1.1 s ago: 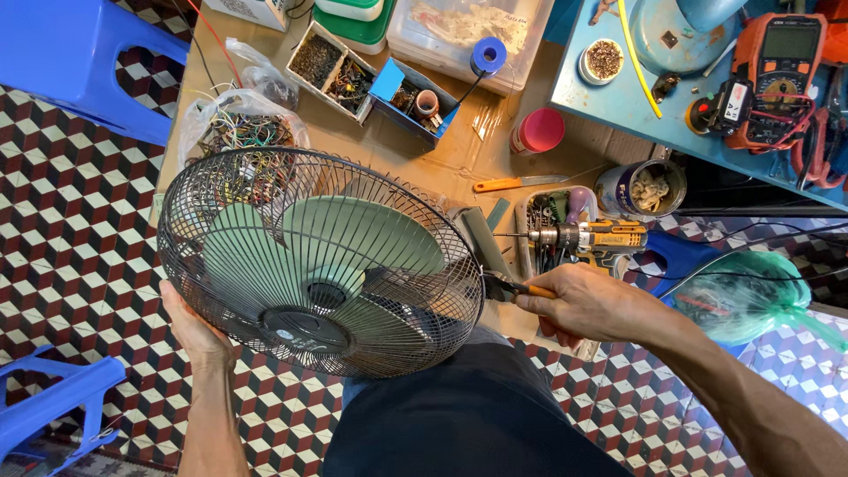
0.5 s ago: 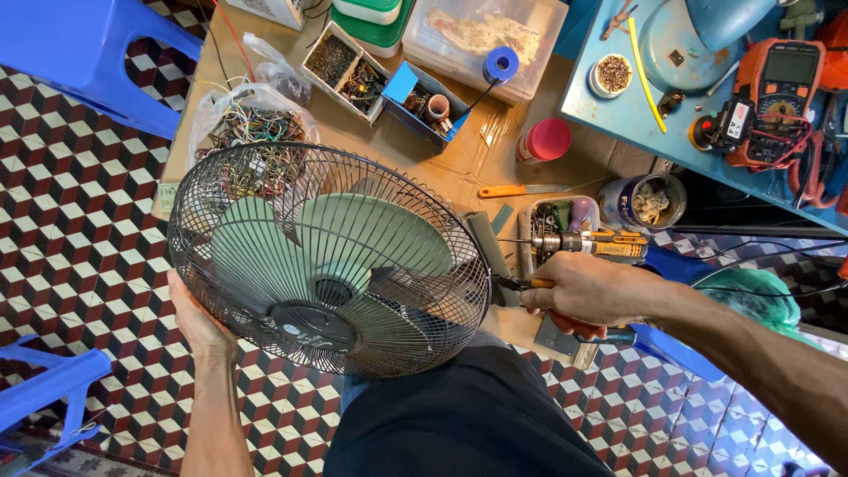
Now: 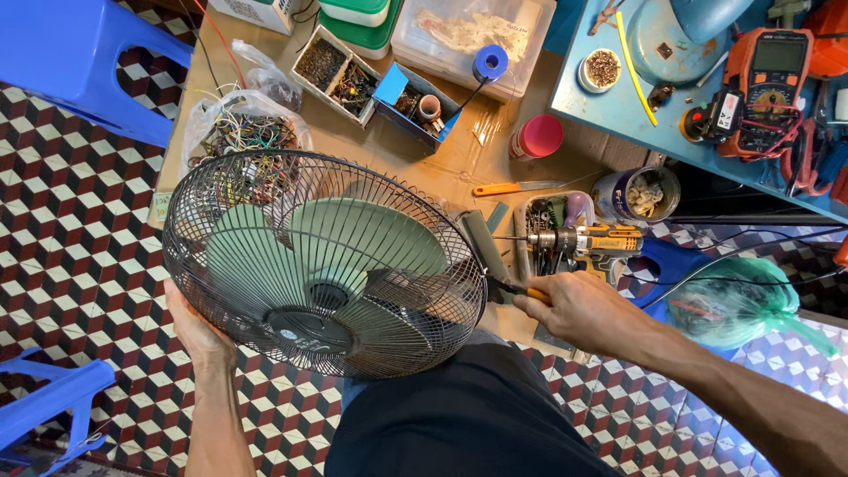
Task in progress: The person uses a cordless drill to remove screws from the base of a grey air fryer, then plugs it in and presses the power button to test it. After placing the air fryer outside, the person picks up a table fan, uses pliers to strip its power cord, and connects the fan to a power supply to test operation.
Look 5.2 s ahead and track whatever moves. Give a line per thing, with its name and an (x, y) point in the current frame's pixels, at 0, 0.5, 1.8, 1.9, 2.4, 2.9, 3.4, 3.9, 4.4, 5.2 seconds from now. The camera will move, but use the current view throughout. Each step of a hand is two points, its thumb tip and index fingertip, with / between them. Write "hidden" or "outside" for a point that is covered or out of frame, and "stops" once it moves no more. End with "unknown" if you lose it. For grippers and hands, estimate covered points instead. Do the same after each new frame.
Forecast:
table fan with pale green blades: (339, 268) (333, 263) (296, 116) stops
black wire front fan grille: (315, 294) (321, 292) outside outside outside outside outside outside outside outside
left hand: (164, 285)/(200, 262) (160, 278)/(199, 258) (21, 112)/(54, 96) outside outside (27, 457)/(55, 472) outside outside outside outside
right hand: (525, 301)/(532, 303) (513, 271)/(512, 252) outside outside (43, 167)/(43, 144) outside/(84, 330) (54, 349)/(70, 338) outside outside outside

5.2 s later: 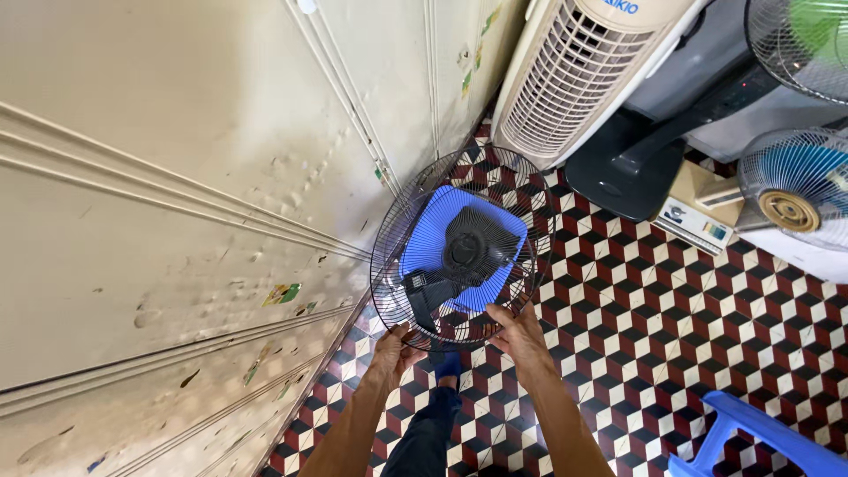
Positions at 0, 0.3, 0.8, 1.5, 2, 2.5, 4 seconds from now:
black wire front fan grille: (462, 248) (464, 249) (483, 297) hidden hidden hidden hidden
left hand: (408, 320)/(415, 326) (396, 318)/(416, 327) outside/(532, 469) outside outside outside outside
right hand: (489, 309)/(508, 292) (503, 327)/(541, 312) outside outside outside outside outside

